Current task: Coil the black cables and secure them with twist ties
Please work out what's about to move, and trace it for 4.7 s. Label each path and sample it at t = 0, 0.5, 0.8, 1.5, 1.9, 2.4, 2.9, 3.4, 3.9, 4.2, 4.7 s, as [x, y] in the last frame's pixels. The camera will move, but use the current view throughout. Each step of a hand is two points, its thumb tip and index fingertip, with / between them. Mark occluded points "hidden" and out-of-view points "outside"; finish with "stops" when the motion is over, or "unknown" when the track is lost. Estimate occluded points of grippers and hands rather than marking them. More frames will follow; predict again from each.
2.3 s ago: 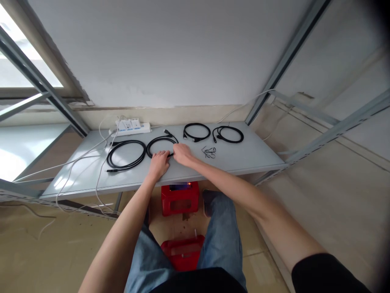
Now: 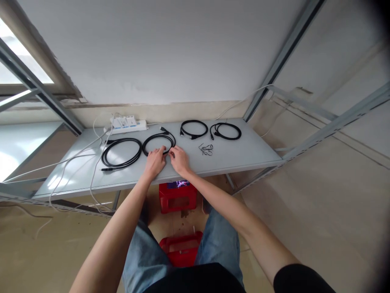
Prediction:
black coiled cable: [194, 129] [194, 129] [194, 129] [194, 129] [194, 129] [193, 129] [186, 133] [185, 137] [182, 139] [179, 140] [183, 140]
black twist tie: [169, 152] [172, 154] [177, 150] [214, 152] [216, 152] hidden hidden hidden hidden hidden hidden
left hand: [165, 155]/[166, 152] [165, 155]/[166, 156] [164, 155]/[166, 156] [165, 155]/[165, 156] [166, 154]/[165, 155] [158, 159]/[162, 152] [157, 158]/[161, 149] [161, 152]/[162, 148] [162, 153]/[159, 142] [159, 156]/[157, 139] [159, 156]/[158, 141]
right hand: [171, 153]/[168, 156] [174, 155]/[174, 157] [178, 150]/[177, 153] [215, 152]/[216, 152] [221, 151]/[222, 146] [191, 141]/[189, 132] [184, 147]/[181, 143] [181, 146]/[180, 146] [177, 147]/[174, 147] [174, 151]/[171, 152] [175, 149]/[177, 148]

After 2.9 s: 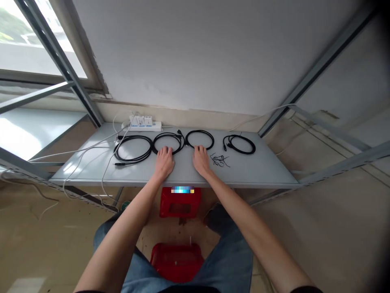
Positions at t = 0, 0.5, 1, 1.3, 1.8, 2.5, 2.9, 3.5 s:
black coiled cable: [199, 140] [198, 144] [196, 146] [193, 146] [196, 146] [195, 148] [190, 147] [197, 152]
left hand: [168, 160]/[173, 152] [172, 155]/[174, 151] [173, 156]/[172, 145] [170, 158]/[171, 141] [170, 158]/[172, 144] [171, 157]/[173, 144] [169, 159]/[171, 142] [176, 153]/[173, 140]
right hand: [196, 153]/[193, 149] [193, 152]/[191, 152] [189, 152]/[186, 152] [185, 156]/[182, 156] [187, 154]/[189, 153] [203, 144]/[207, 141] [200, 143]/[203, 141] [208, 138]/[213, 140]

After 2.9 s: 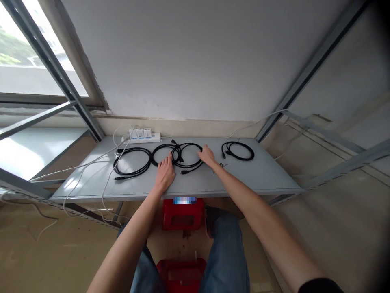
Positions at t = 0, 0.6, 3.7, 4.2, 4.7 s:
black coiled cable: [189, 156] [196, 162] [200, 146] stops
black coiled cable: [238, 151] [238, 151] [279, 145] [258, 158] [246, 158]
left hand: [169, 169]/[171, 152] [175, 164]/[172, 151] [172, 163]/[175, 158] [200, 200]/[215, 193] [167, 171]/[172, 162]
right hand: [199, 152]/[201, 149] [206, 149]/[211, 150] [296, 148]/[307, 140] [272, 162]/[280, 158] [257, 162]/[262, 160]

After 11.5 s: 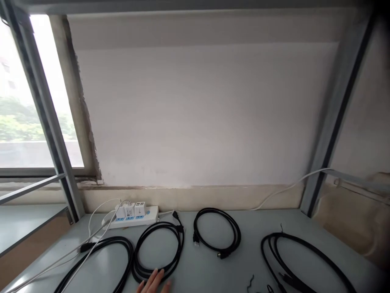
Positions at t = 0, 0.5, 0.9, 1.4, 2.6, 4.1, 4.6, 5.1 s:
black coiled cable: [308, 267] [308, 267] [308, 267] [308, 267] [308, 235] [173, 267] [176, 267] [174, 261]

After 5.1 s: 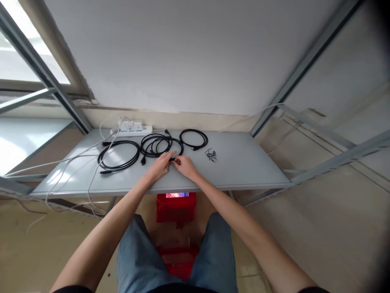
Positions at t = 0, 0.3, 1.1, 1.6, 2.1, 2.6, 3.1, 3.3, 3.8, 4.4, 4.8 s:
left hand: [168, 162]/[177, 152] [171, 159]/[171, 159] stops

